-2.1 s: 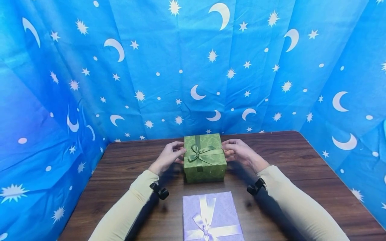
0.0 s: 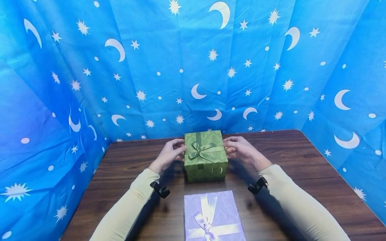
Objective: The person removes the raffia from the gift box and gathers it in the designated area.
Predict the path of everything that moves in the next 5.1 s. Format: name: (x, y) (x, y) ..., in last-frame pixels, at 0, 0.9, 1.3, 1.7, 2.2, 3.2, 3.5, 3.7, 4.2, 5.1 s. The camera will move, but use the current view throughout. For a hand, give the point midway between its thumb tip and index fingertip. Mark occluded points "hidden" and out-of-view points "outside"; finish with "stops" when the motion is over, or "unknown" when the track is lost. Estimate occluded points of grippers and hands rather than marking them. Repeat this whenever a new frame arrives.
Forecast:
left hand: (189, 144) (189, 143) (189, 143) (189, 142) (189, 142) (189, 140) (188, 139) (188, 138) (187, 137) (187, 135)
right hand: (225, 143) (226, 142) (226, 142) (226, 141) (227, 141) (227, 139) (227, 138) (227, 137) stops

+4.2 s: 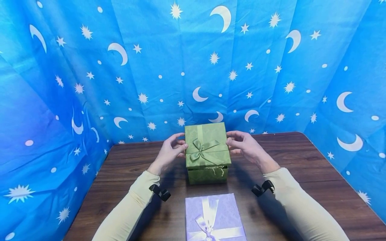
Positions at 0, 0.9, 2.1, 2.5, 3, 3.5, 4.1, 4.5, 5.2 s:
green gift box lid with ribbon bow: (207, 145) (208, 143) (206, 141) (206, 139) (206, 137) (206, 136) (206, 136) (207, 136) (208, 139)

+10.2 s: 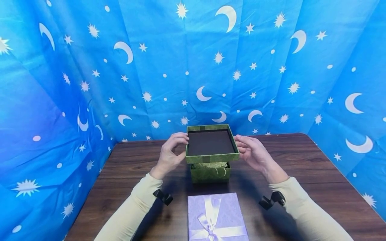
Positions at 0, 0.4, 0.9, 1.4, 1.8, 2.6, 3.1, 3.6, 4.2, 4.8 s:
green gift box lid with ribbon bow: (212, 144) (212, 144) (213, 145) (213, 145) (214, 144) (214, 144) (213, 146) (212, 146) (207, 146) (202, 147)
left hand: (192, 147) (192, 147) (193, 147) (193, 147) (191, 146) (187, 138) (190, 144) (191, 146) (189, 146) (184, 146)
right hand: (237, 138) (237, 139) (235, 141) (235, 140) (237, 141) (237, 141) (235, 142) (235, 143) (230, 142) (225, 143)

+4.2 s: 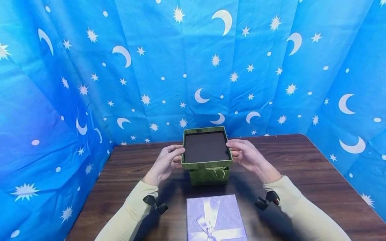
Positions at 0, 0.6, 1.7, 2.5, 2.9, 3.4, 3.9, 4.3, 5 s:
green gift box lid with ribbon bow: (206, 148) (201, 148) (190, 150) (183, 152) (179, 150) (175, 151) (172, 151) (170, 152) (165, 155)
left hand: (187, 148) (182, 148) (172, 150) (165, 151) (162, 150) (158, 150) (155, 151) (153, 152) (148, 155)
right hand: (228, 144) (223, 144) (213, 145) (206, 146) (203, 146) (199, 146) (196, 146) (194, 146) (188, 151)

